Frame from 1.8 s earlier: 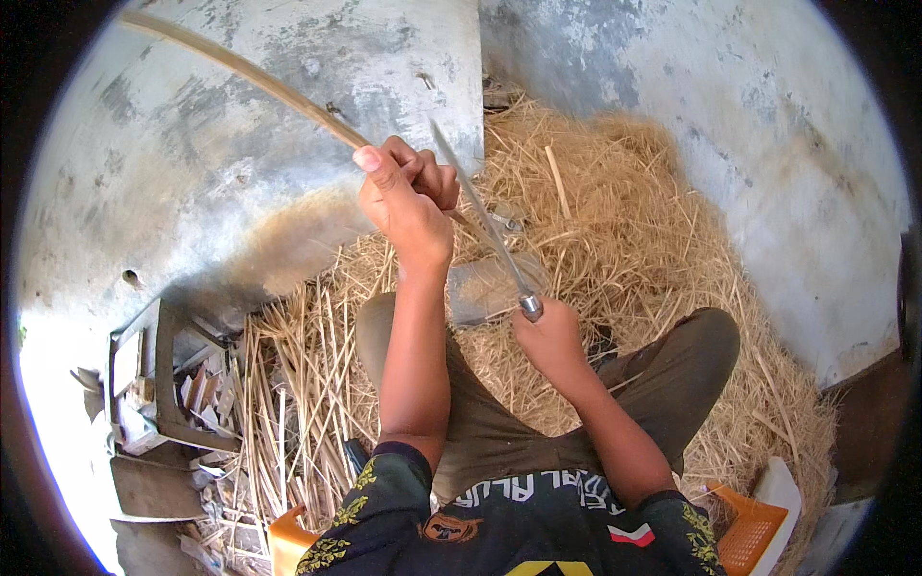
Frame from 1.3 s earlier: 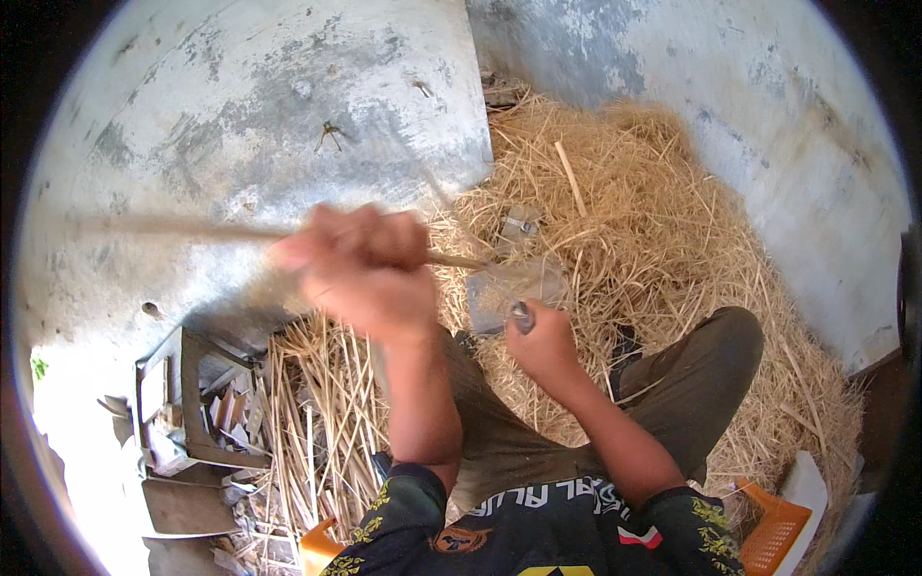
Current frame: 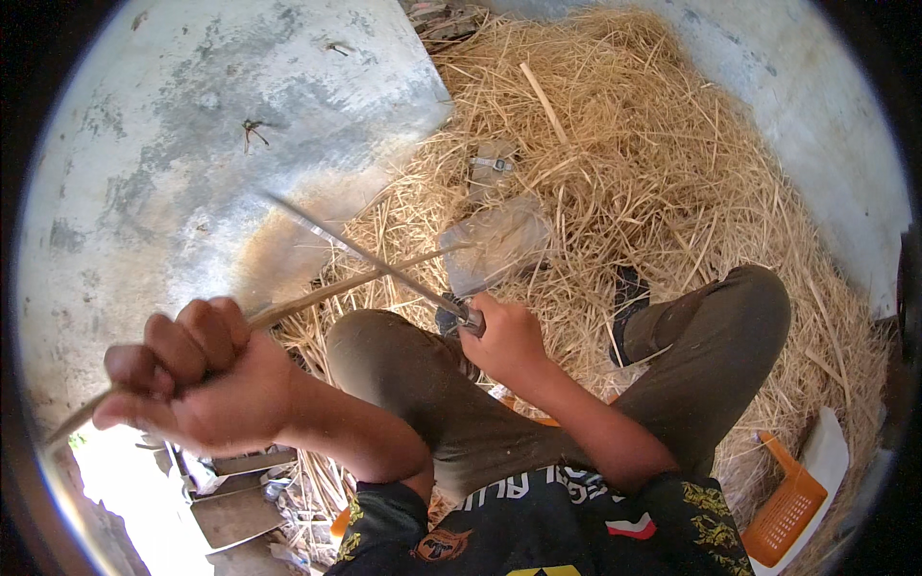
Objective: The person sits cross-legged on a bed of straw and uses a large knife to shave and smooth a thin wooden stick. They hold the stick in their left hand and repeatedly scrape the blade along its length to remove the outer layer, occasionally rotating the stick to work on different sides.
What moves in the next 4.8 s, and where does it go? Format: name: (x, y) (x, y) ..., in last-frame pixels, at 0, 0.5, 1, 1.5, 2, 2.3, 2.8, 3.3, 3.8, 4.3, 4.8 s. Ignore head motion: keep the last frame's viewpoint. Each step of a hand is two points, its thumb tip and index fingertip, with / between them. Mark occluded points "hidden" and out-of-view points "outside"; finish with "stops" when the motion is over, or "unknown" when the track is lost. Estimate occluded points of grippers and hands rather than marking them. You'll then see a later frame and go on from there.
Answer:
long thin wooden stick: (274, 314) (296, 266) (298, 237) (306, 230) (299, 249) (311, 250) (337, 249) (320, 246) (305, 251) stops
large knife: (382, 265) (480, 267) (501, 268) (438, 242) (432, 245) (428, 263) (465, 239) (474, 249) (478, 254) (479, 264) (455, 267)
left hand: (98, 421)/(171, 395) (118, 323)/(195, 307) (117, 274)/(191, 250) (142, 255)/(210, 253) (141, 282)/(209, 276) (139, 294)/(215, 283) (150, 307)/(231, 287) (147, 291)/(220, 282) (146, 297)/(214, 279) stops
right hand: (462, 326)/(477, 313) (495, 310)/(510, 308) (510, 319)/(520, 322) (478, 321)/(486, 323) (483, 320)/(491, 322) (469, 316)/(477, 319) (487, 313)/(494, 318) (502, 315)/(512, 322) (502, 315)/(510, 323) (498, 320)/(507, 322) (484, 318)/(493, 320)

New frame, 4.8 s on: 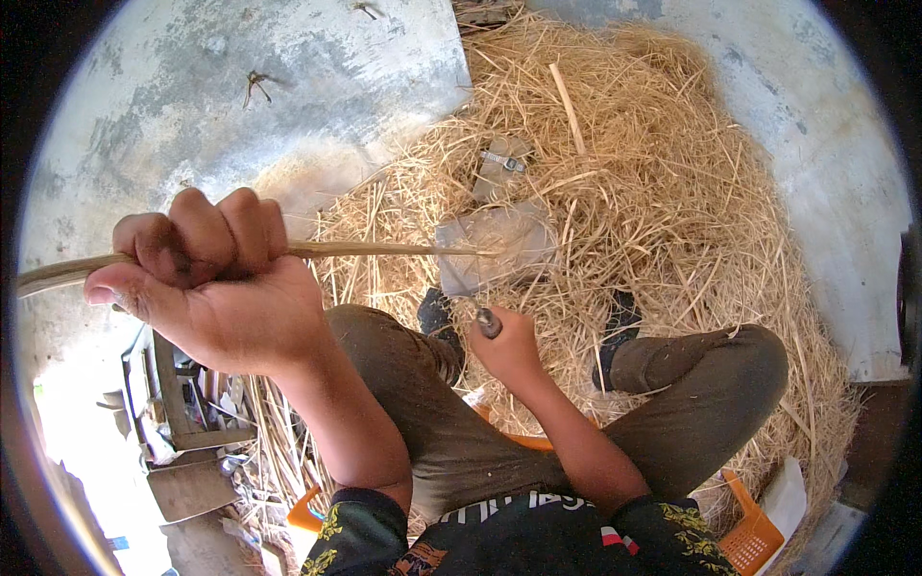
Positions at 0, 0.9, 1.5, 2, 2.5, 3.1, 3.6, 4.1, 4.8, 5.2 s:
long thin wooden stick: (298, 249) (311, 245) (311, 241) (284, 232) (309, 212) (322, 217) (326, 217) (330, 217) (349, 225) (371, 232)
large knife: (454, 266) (454, 212) (468, 206) (458, 212) (483, 201) (481, 220) (476, 215) (448, 224) (479, 262) (476, 250)
left hand: (87, 296)/(180, 266) (95, 275)/(193, 251) (99, 272)/(194, 232) (101, 253)/(188, 227) (131, 212)/(223, 191) (136, 224)/(229, 219) (126, 226)/(229, 222) (129, 237)/(231, 229) (142, 237)/(248, 230) (146, 245)/(256, 236)
right hand: (476, 326)/(485, 329) (494, 307)/(504, 309) (490, 295)/(500, 308) (485, 304)/(493, 306) (500, 297)/(509, 304) (498, 308)/(503, 307) (493, 305)/(501, 315) (480, 314)/(489, 321) (488, 327)/(499, 340) (483, 320)/(491, 332)

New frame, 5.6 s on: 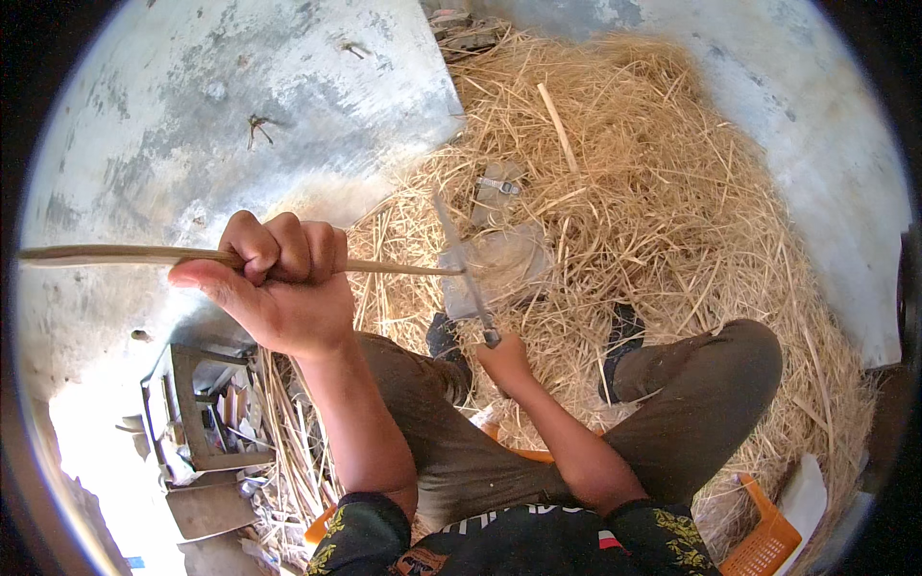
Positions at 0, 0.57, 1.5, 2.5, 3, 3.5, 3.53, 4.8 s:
long thin wooden stick: (353, 265) (325, 264) (328, 261) (303, 264) (307, 263) (285, 279) (284, 278) (231, 262)
large knife: (467, 276) (476, 291) (488, 295) (452, 281) (477, 296) (428, 247) (429, 233) (454, 244)
left hand: (167, 285)/(262, 274) (157, 289)/(237, 276) (157, 283)/(238, 273) (151, 286)/(225, 277) (151, 282)/(226, 274) (150, 302)/(210, 293) (151, 300)/(211, 291) (183, 289)/(273, 268)
right hand: (482, 344)/(492, 356) (484, 346)/(493, 355) (501, 352)/(510, 361) (469, 347)/(483, 347) (487, 356)/(499, 363) (458, 332)/(470, 340) (458, 332)/(469, 341) (496, 316)/(507, 320)

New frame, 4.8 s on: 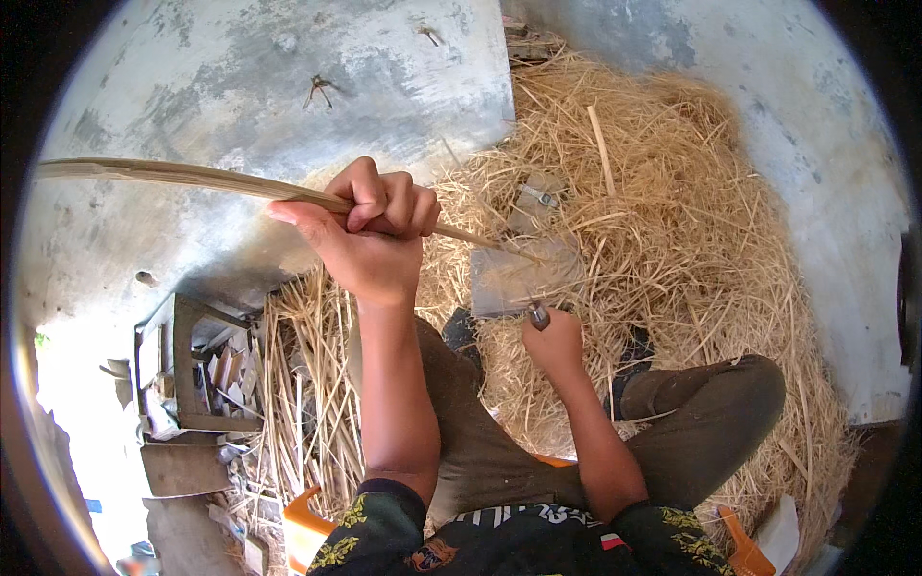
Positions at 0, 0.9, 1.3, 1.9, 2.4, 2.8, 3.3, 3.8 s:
long thin wooden stick: (317, 200) (305, 200) (327, 212) (362, 232) (315, 345) (297, 308) hidden hidden
large knife: (500, 242) (514, 274) (530, 302) (526, 299) (489, 277) (451, 295) (534, 302) (528, 295)
left hand: (254, 215)/(359, 219) (239, 215)/(332, 218) unknown
right hand: (529, 318)/(538, 324) (511, 337)/(513, 345) (530, 349)/(537, 358) (524, 341)/(528, 348) (513, 343)/(522, 350) (502, 350)/(513, 352) (538, 358)/(550, 364) (544, 329)/(558, 329)

